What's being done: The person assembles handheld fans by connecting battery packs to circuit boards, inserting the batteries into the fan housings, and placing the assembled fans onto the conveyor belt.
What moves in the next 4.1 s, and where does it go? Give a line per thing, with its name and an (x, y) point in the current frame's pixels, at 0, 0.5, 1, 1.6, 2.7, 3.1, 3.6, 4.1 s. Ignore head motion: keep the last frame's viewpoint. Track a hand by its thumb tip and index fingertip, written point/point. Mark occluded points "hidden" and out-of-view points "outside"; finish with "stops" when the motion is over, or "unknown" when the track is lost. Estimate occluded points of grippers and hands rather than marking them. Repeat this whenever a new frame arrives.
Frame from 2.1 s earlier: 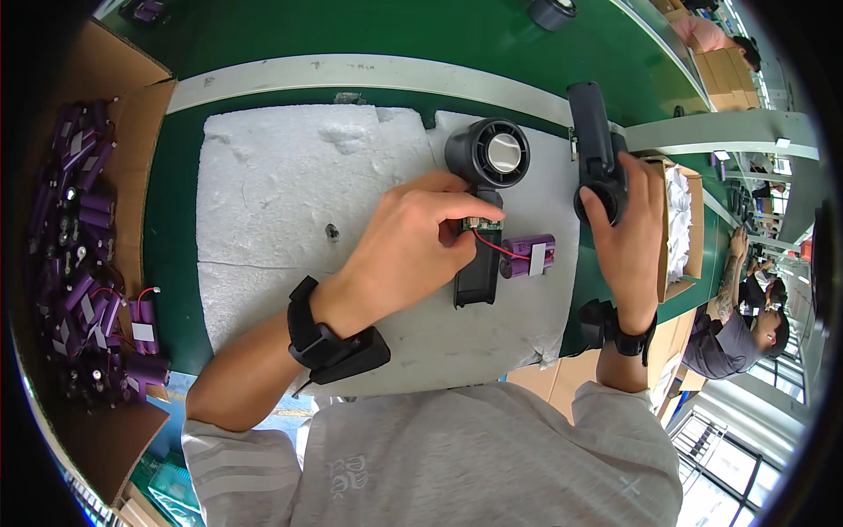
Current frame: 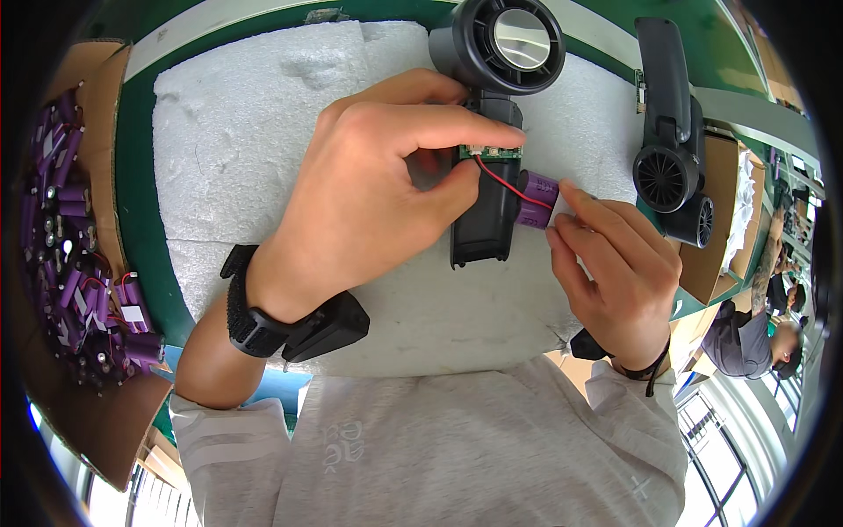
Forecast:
black handheld fan with open handle: (490, 125) (490, 124) (490, 123) (492, 124) (507, 120) (502, 120) (507, 123) (509, 123)
purple battery pack: (543, 202) (539, 202) (547, 204) (559, 209) (557, 263) (565, 275) (508, 242) (500, 228)
white adhesive backing paper: (558, 208) (557, 208) (563, 211) (588, 213) hidden hidden hidden hidden
left hand: (444, 164)/(503, 139) (443, 166)/(504, 140) (441, 164)/(501, 138) (445, 161)/(507, 135) (452, 165)/(507, 133) (456, 172)/(507, 135) (456, 169)/(501, 139) (467, 166)/(519, 140)
right hand: (560, 232)/(569, 224) (563, 234)/(571, 223) (563, 235)/(569, 229) (609, 227)/(618, 223) (558, 295)/(537, 189) (566, 341)/(536, 206) (511, 280)/(508, 199) (504, 272)/(507, 210)

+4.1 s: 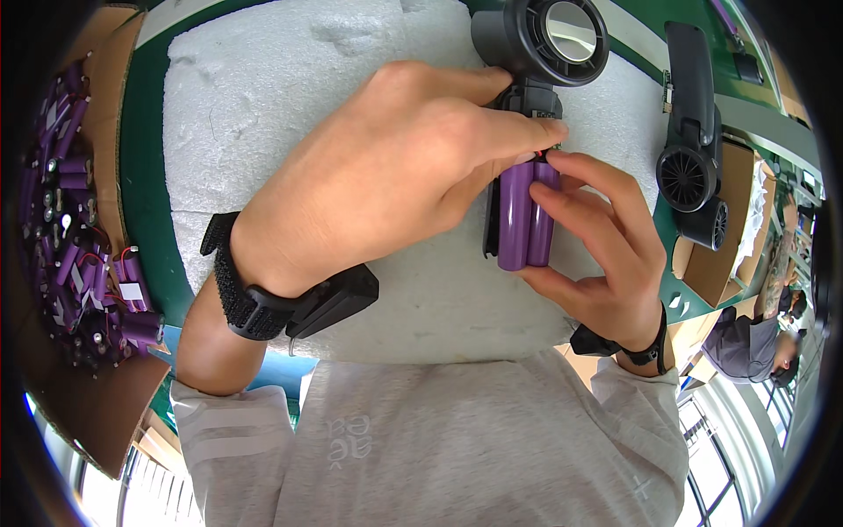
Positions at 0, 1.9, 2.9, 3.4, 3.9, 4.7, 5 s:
black handheld fan with open handle: (532, 112) (513, 146) hidden hidden hidden hidden hidden
purple battery pack: (524, 215) (508, 230) outside stops
left hand: (503, 147)/(558, 125) (517, 213)/(558, 154) (505, 129)/(541, 53) (503, 120)/(529, 94) (524, 116)/(547, 98) (511, 210)/(515, 158) (151, 216)/(141, 168)
right hand: (528, 259)/(541, 195) (522, 202)/(553, 174) (608, 3)/outside unknown

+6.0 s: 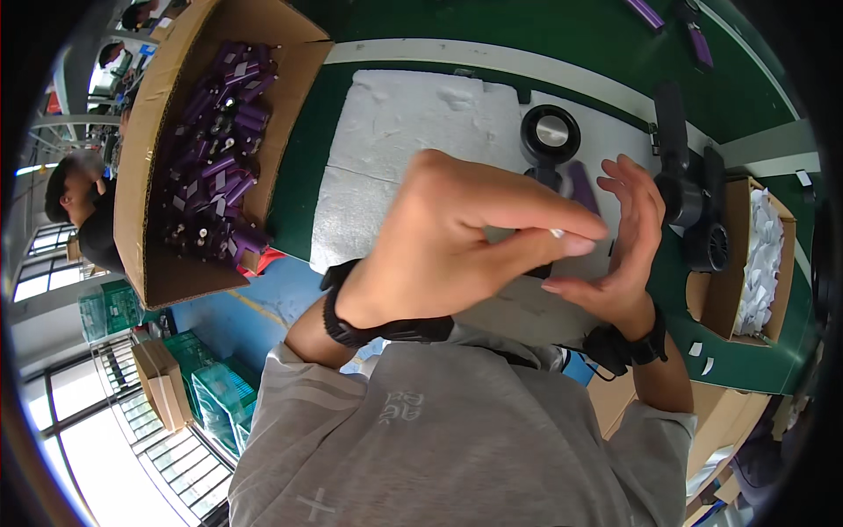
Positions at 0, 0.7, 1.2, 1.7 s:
black handheld fan with open handle: (545, 175) (562, 172) stops
purple battery pack: (582, 190) (596, 234) (593, 253) (591, 261)
left hand: (545, 226)/(565, 191) (526, 202)/(535, 171) (517, 218)/(541, 192) (522, 215)/(544, 198)
right hand: (575, 220)/(589, 199) (558, 216)/(583, 208) (558, 217)/(568, 210) (560, 226)/(564, 211)

